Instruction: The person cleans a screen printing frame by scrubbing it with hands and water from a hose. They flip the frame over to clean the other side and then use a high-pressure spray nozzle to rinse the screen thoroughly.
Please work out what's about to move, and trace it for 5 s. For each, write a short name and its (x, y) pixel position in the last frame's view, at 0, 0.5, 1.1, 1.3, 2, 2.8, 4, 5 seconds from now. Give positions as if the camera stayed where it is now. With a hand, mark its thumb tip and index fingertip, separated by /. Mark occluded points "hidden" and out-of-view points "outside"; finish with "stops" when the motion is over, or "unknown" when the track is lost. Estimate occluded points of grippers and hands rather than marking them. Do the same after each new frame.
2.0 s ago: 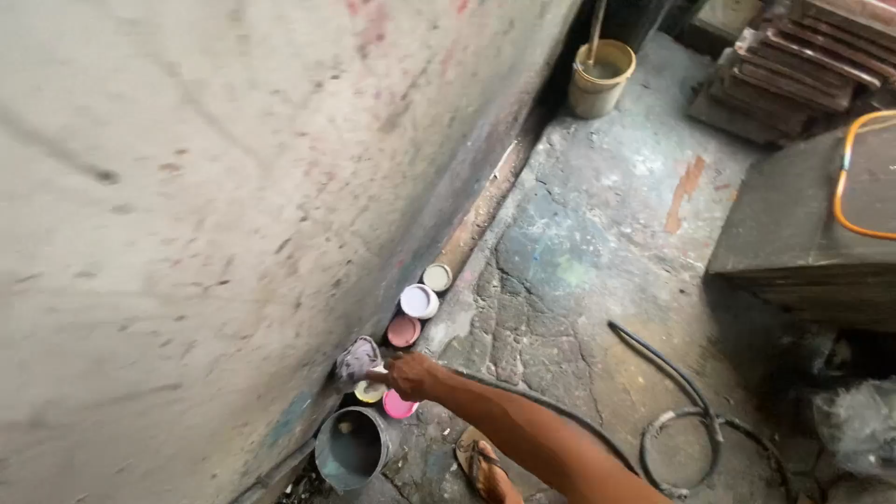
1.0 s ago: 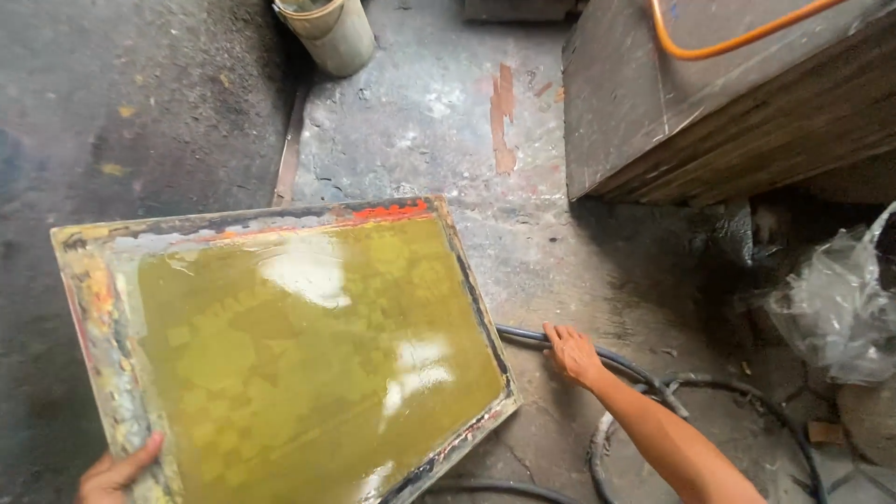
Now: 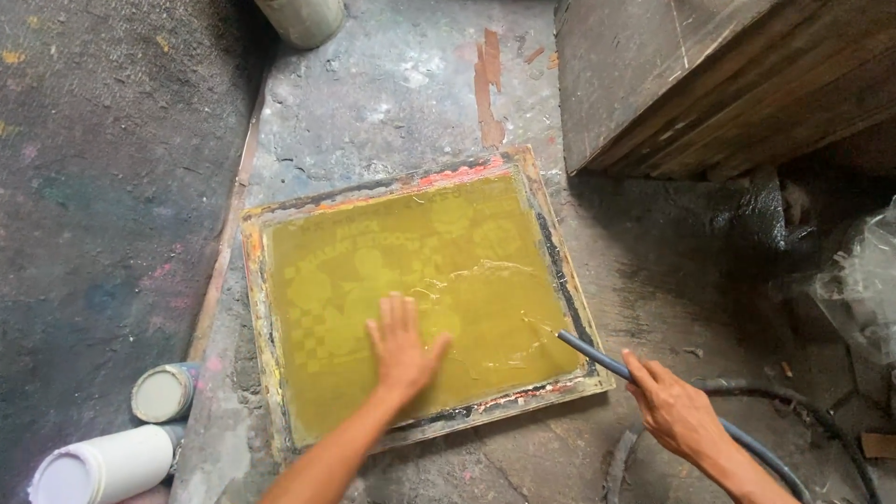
dark blue water hose: (665, 395) (615, 357) stops
left hand: (447, 334)/(406, 296) (543, 271)/(520, 236) (524, 289)/(490, 257) (492, 224)/(459, 197) (479, 225)/(451, 191) (395, 252)/(350, 230) (341, 297)/(292, 283) (541, 311)/(507, 275)
right hand: (628, 390)/(624, 350) (578, 344)/(579, 319) (579, 345)/(585, 326) stops

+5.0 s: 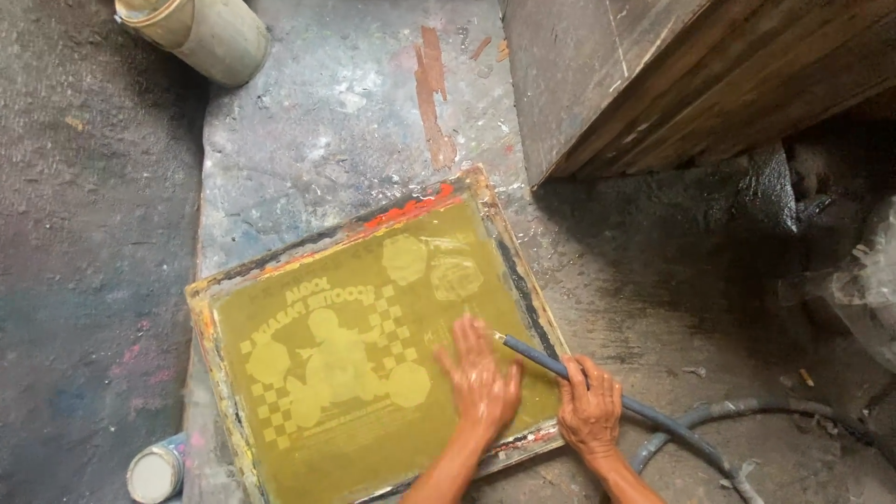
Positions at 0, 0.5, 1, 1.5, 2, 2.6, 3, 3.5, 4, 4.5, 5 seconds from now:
left hand: (515, 354)/(472, 319) (329, 414)/(275, 402) (354, 294)/(305, 281) (501, 254)/(466, 222) (494, 362)/(444, 330) (430, 399)/(388, 390) (359, 318)/(310, 296) (459, 260)/(427, 227) (507, 377)/(458, 338) (484, 429)/(445, 386) (402, 299)/(366, 265)
right hand: (562, 379)/(568, 357) (560, 381)/(565, 359) (560, 379)/(565, 359) (565, 381)/(569, 361) (560, 382)/(565, 358) (560, 378)/(565, 357) (560, 378)/(565, 357) (559, 379)/(566, 360) (558, 379)/(564, 357) (556, 378)/(563, 359) (548, 387)/(566, 376)

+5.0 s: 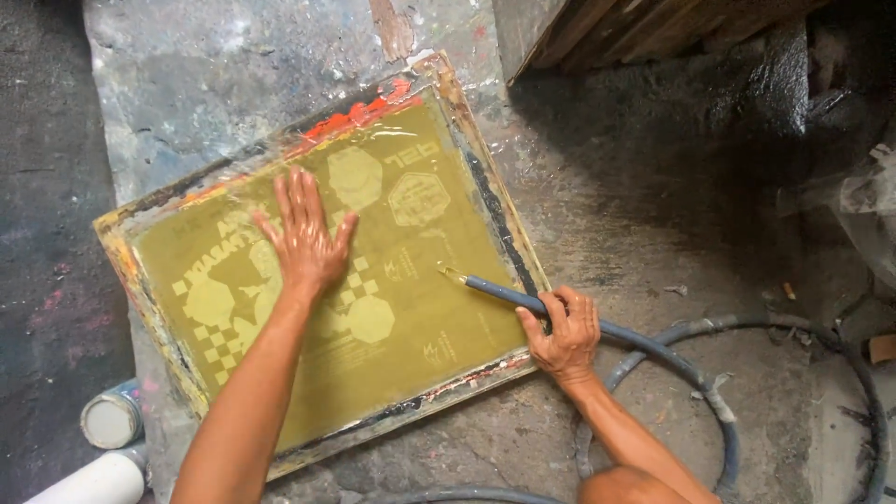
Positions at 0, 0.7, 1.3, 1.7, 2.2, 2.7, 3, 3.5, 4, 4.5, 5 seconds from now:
wooden screen printing frame with yellow mesh: (325, 273) (325, 273) (325, 273) (325, 273) (325, 273) (325, 273) (325, 273) (325, 273) (325, 273) (354, 277) (356, 303)
dark blue water hose: (577, 321) (580, 320) (647, 402) (644, 407) (654, 401) (644, 406) (657, 404) (615, 356) (612, 352) (635, 373) (647, 387)
left hand: (359, 222)/(314, 183) (336, 181)/(277, 142) (538, 408)/(497, 356) (512, 408)/(465, 364) (511, 401)/(482, 358) (507, 404)/(479, 364) (505, 406)/(478, 365) (436, 237)/(396, 193) (515, 312)/(464, 262) (256, 197)/(188, 168) (260, 192)/(223, 202)
right hand: (523, 311)/(542, 299) (524, 307)/(547, 302) (594, 393)/(607, 376) (597, 404)/(607, 387) (603, 396)/(615, 379) (598, 404)/(606, 384) (609, 395)/(619, 380) (570, 353)/(577, 326) (569, 353)/(576, 328) (594, 371)/(597, 343) (606, 376)/(613, 353)

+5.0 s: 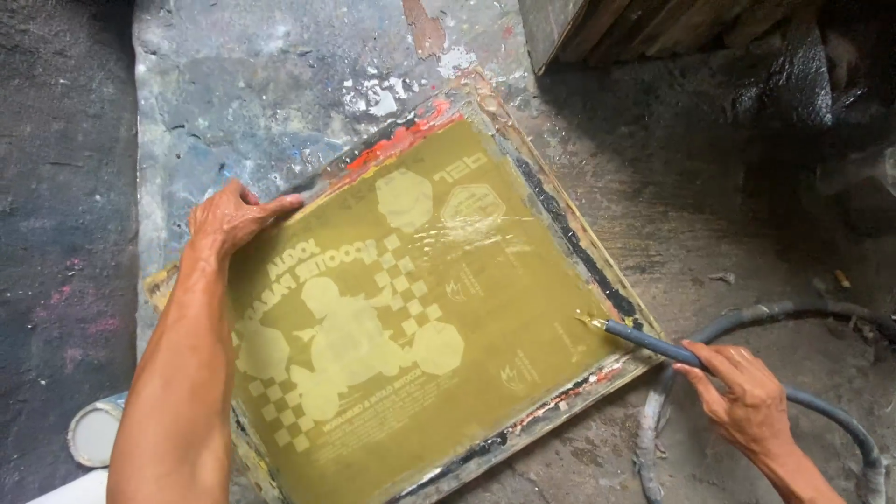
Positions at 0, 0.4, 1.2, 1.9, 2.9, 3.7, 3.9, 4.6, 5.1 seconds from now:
wooden screen printing frame with yellow mesh: (399, 308) (407, 328) (257, 231) (368, 345) (409, 338) stops
dark blue water hose: (728, 374) (711, 357) (794, 312) (652, 311) (664, 400) (670, 314) (656, 309) stops
left hand: (297, 192)/(253, 206) (283, 223)/(246, 261) (35, 87)/outside (454, 467)/(455, 445) (529, 332)/(474, 290) (512, 243)/(464, 203) (510, 234)/(477, 192) (525, 211)/(486, 173) (454, 223)/(427, 184)
right hand: (679, 366)/(684, 341) (664, 355)/(669, 326) (750, 295)/(760, 278) (596, 320)/(588, 292) (615, 405)/(608, 377) (619, 310)/(626, 283) (606, 302)/(612, 275) stops

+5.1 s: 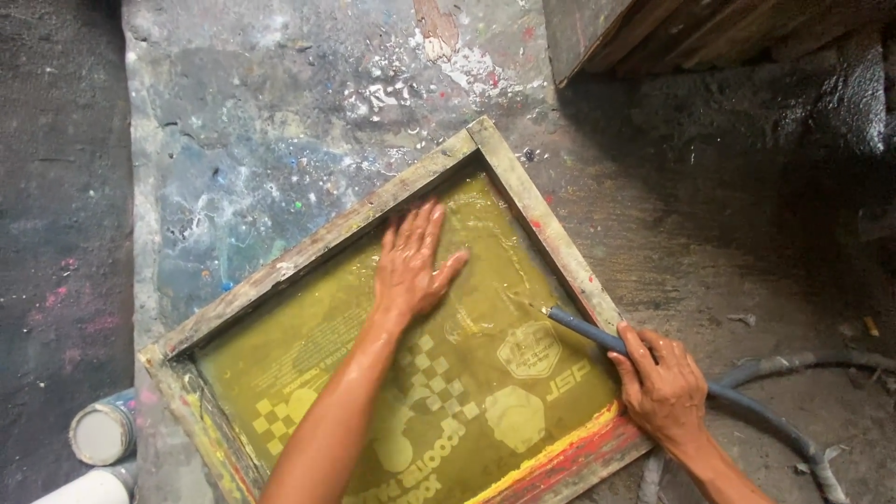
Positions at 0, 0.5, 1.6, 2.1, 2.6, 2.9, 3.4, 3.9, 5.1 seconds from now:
dark blue water hose: (662, 368) (659, 356) outside (664, 497) (670, 467) (639, 472) outside outside (656, 418)
left hand: (459, 250)/(437, 206) (371, 432)/(322, 393) (595, 394)/(572, 331) (532, 320)/(486, 274) (533, 393)/(506, 355) (595, 441)/(592, 411) outside/(668, 465) outside/(675, 462) (535, 296)/(485, 254)
right hand: (615, 350)/(622, 321) (621, 342)/(626, 319) (610, 486)/(615, 460) (607, 477)/(610, 449) (618, 448)/(620, 416) (624, 462)/(620, 412) (475, 366)/(485, 383) (483, 365)/(505, 384) (601, 410)/(590, 388)

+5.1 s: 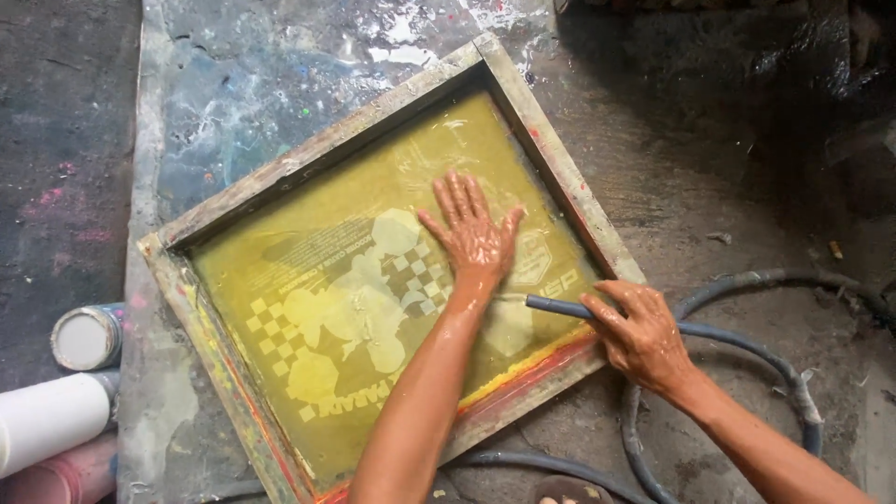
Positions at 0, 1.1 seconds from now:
dark blue water hose: (641, 322) (643, 290)
left hand: (530, 219)/(483, 180) (358, 267)/(304, 243)
right hand: (589, 321)/(580, 298) (599, 283)/(588, 261)

